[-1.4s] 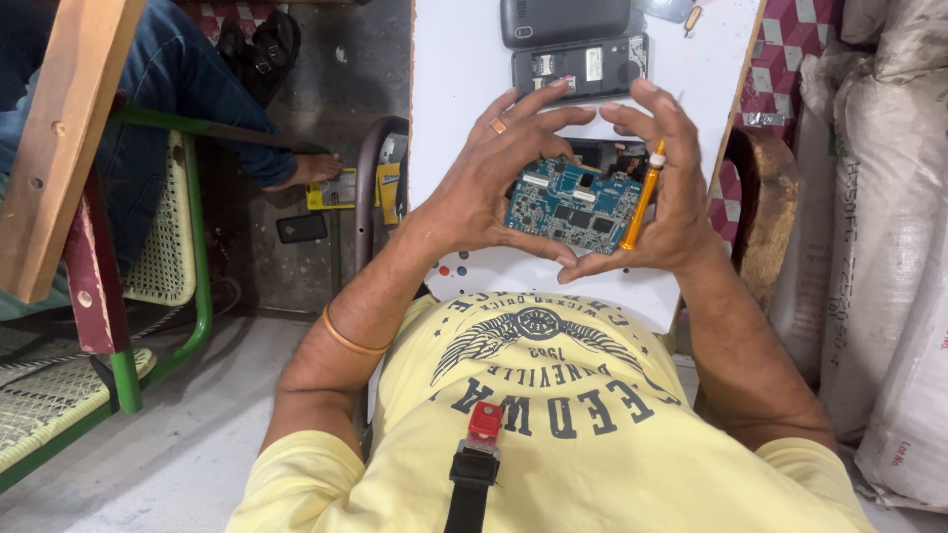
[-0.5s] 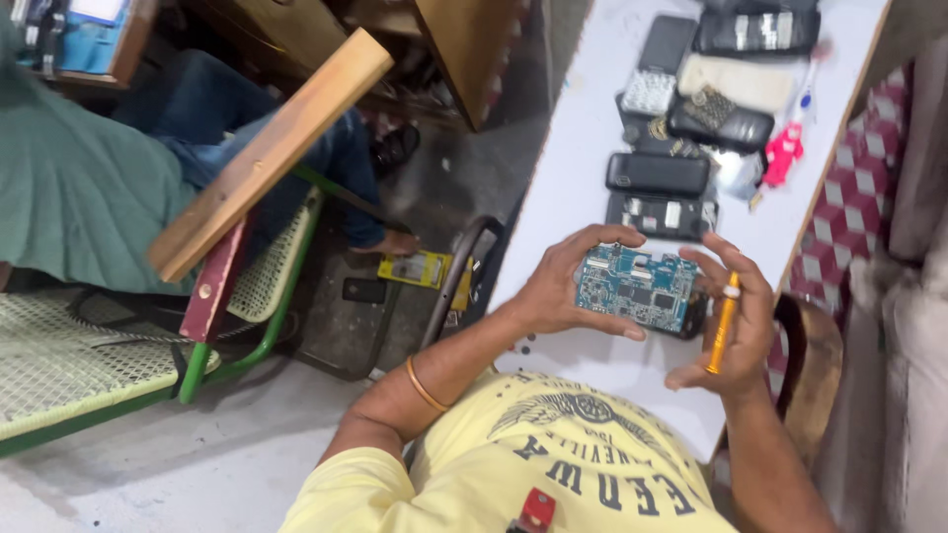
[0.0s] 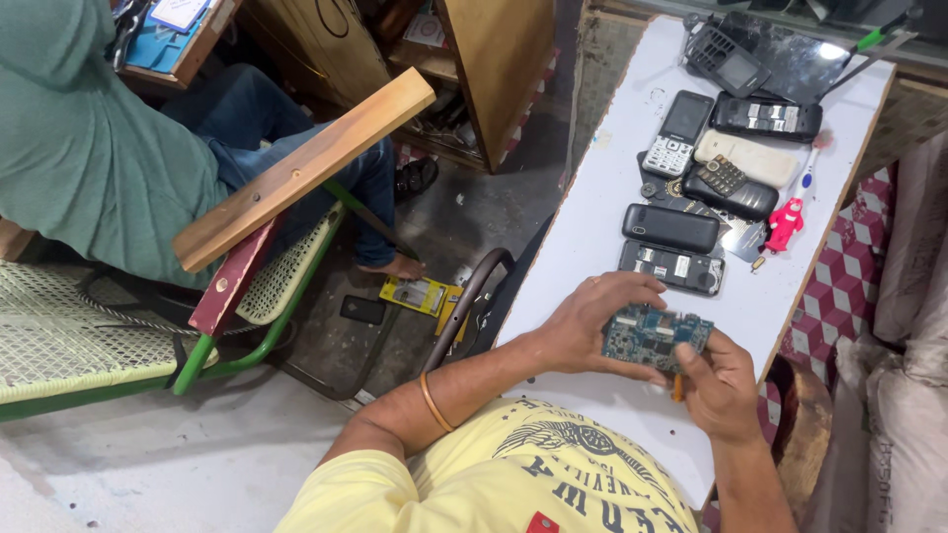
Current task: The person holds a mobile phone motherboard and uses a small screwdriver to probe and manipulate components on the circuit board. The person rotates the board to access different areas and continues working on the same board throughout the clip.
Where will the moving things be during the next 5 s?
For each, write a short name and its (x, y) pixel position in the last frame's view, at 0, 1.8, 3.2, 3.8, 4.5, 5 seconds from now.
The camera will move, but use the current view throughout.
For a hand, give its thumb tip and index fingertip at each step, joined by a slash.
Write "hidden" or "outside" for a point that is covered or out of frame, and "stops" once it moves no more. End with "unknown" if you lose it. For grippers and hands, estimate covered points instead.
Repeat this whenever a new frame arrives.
blue phone motherboard: (655, 339) (697, 319) (682, 346) (673, 342) (667, 338) (666, 344)
small orange screwdriver: (678, 385) (704, 386) (721, 389) (731, 379) (723, 367) hidden
left hand: (648, 384)/(657, 306) (164, 164)/(22, 131) (657, 383)/(659, 308) (648, 376)/(652, 301) (635, 374)/(647, 293) (636, 377)/(652, 300)
right hand: (688, 350)/(670, 323) (711, 339)/(718, 315) (705, 354)/(720, 314) (683, 383)/(716, 313) (673, 380)/(711, 312) (670, 384)/(706, 314)

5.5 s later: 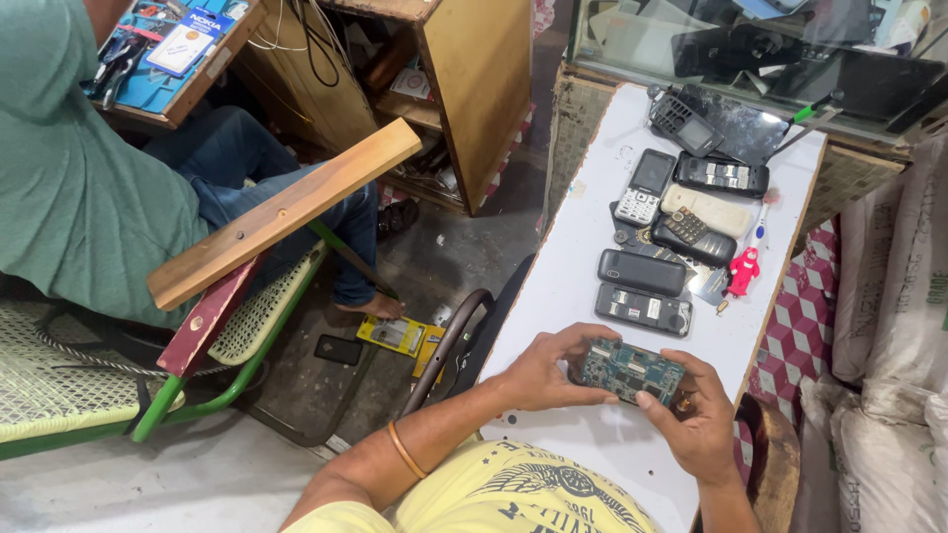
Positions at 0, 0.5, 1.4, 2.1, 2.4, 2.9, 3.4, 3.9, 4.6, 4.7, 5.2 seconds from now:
blue phone motherboard: (631, 373) (621, 372) (643, 367) (618, 367) (566, 310) (584, 344) (646, 416) outside (603, 355) (605, 356) (628, 393)
small orange screwdriver: hidden hidden (679, 410) (686, 401) (689, 397) (686, 397) (691, 421) (690, 412) (702, 403) stops
left hand: (607, 400)/(617, 337) (606, 362)/(611, 359) (611, 358)/(619, 351) (613, 353)/(627, 311) (535, 273)/(577, 253) (556, 297)/(614, 294) outside outside (609, 342)/(619, 325) (609, 342)/(619, 325) (635, 376)/(634, 391)
right hand: (643, 397)/(664, 352) (638, 400)/(645, 371) (674, 385)/(665, 380) (618, 415)/(625, 381) (651, 381)/(670, 346) (695, 376)/(698, 335) (710, 380)/(713, 339) (722, 385)/(708, 346) (743, 381)/(708, 352) (752, 381)/(706, 354) (658, 390)/(669, 365)

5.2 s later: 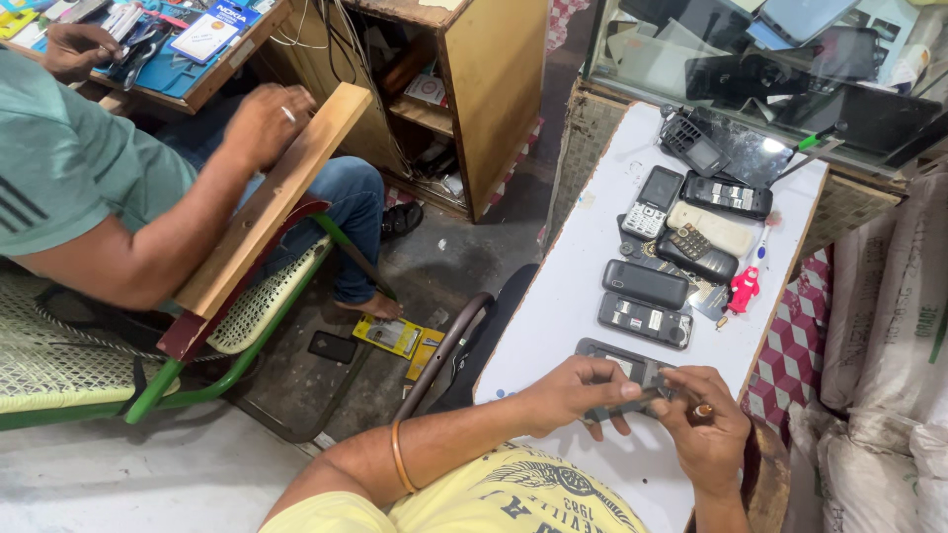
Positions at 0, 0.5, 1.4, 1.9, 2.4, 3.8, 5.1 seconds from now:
blue phone motherboard: (625, 404) (641, 361) (628, 366) (616, 366) (620, 382) (631, 360) (552, 304)
small orange screwdriver: (701, 413) (701, 407) (691, 410) (679, 413) (692, 413) (680, 447) (689, 431)
left hand: (633, 387)/(631, 403) (601, 342)/(615, 348) (623, 374)/(631, 326) (611, 361)/(621, 333) (621, 381)/(635, 352) (622, 385)/(625, 326) (511, 265)/(595, 282)
right hand: (655, 403)/(666, 378) (660, 389)/(690, 351) (628, 414)/(668, 358) (626, 406)/(657, 359) (658, 388)/(658, 372) (637, 398)/(649, 393) (643, 391)/(655, 388)

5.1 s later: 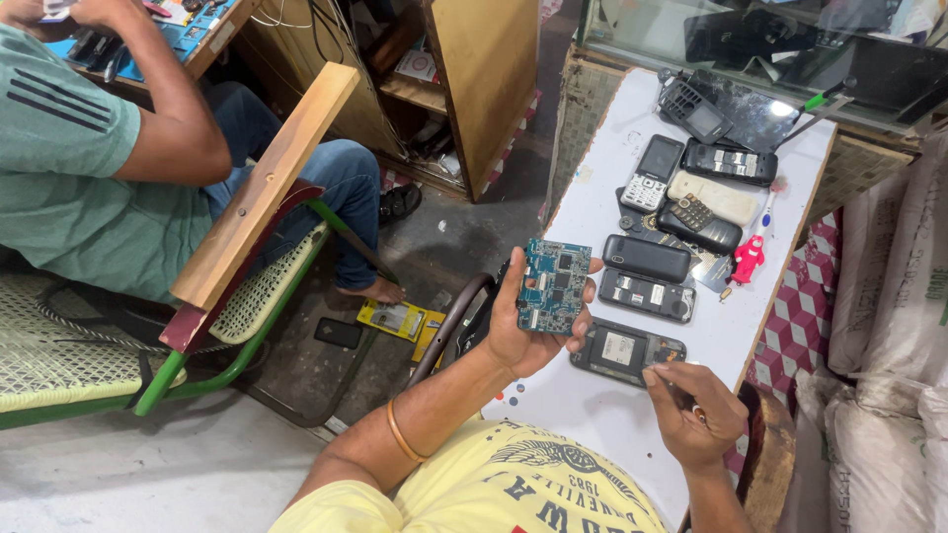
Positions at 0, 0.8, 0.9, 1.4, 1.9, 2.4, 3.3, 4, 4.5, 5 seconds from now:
blue phone motherboard: (552, 287) (587, 315) (603, 356) (644, 345) (631, 339) (632, 342) (616, 355) (617, 355) (613, 357) (610, 359)
small orange screwdriver: (698, 412) (700, 407) (700, 407) (711, 394) (692, 393) (696, 396) (680, 397) stops
left hand: (509, 249)/(597, 263) (570, 278)/(623, 306) (606, 319)/(631, 344) (611, 331)/(627, 333) (599, 316)/(611, 303) (611, 367)/(625, 291) (590, 387)/(616, 314) (591, 384)/(604, 314) (588, 396)/(593, 321) (585, 395)/(593, 319)
right hand: (649, 372)/(662, 369) (660, 368)/(685, 346) (659, 372)/(681, 345) (672, 364)/(688, 343) (632, 383)/(679, 323) (636, 387)/(680, 330) (617, 402)/(659, 334) (623, 395)/(662, 336) (621, 400)/(656, 337) (618, 402)/(652, 341)

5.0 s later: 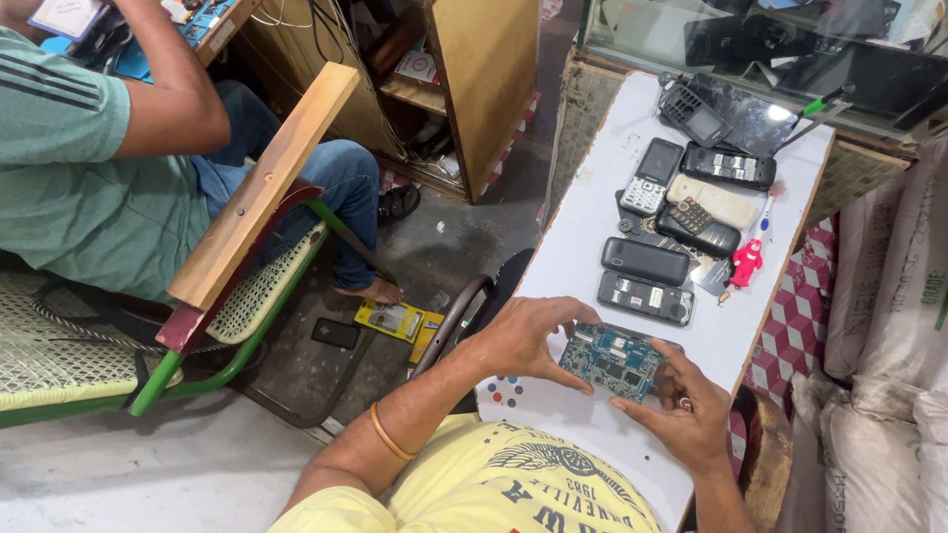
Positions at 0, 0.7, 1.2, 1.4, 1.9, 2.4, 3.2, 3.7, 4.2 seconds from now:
left hand: (585, 397)/(594, 322) (584, 405)/(590, 328) (584, 406)/(588, 330) (586, 402)/(589, 327) (589, 398)/(597, 322) (589, 392)/(602, 318) (592, 379)/(608, 305) (592, 385)/(596, 313) (590, 383)/(593, 302)

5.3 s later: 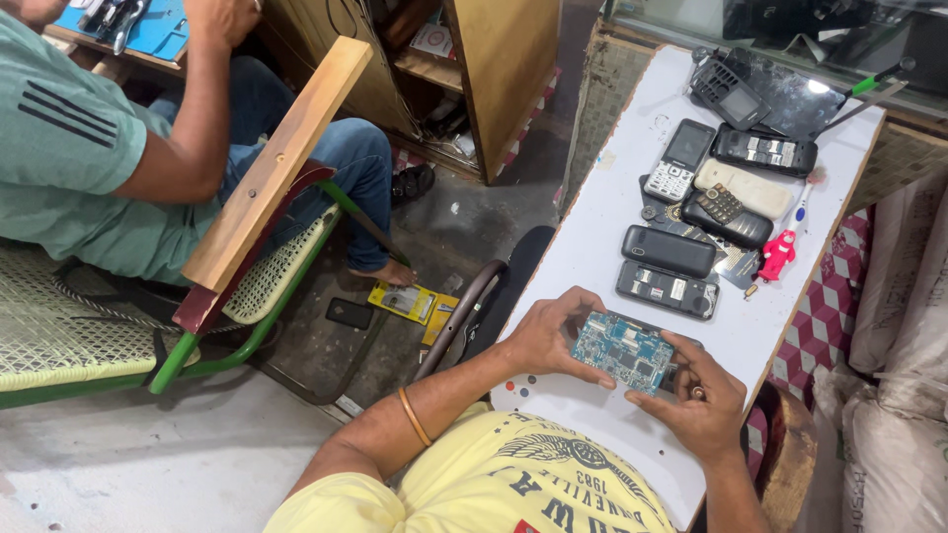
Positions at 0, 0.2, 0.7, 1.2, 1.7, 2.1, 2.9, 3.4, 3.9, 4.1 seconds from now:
blue phone motherboard: (622, 351) (627, 345) (633, 339) (635, 340) (634, 340) (635, 340) (635, 337) (632, 333) (628, 344) (623, 353)
left hand: (605, 384)/(601, 311) (609, 376)/(609, 298) (611, 361)/(613, 287) (611, 357)/(614, 287) (611, 359)/(614, 288) (611, 357)/(614, 289) (612, 355)/(614, 287) (607, 366)/(615, 281) (599, 378)/(608, 300) (595, 384)/(602, 315)

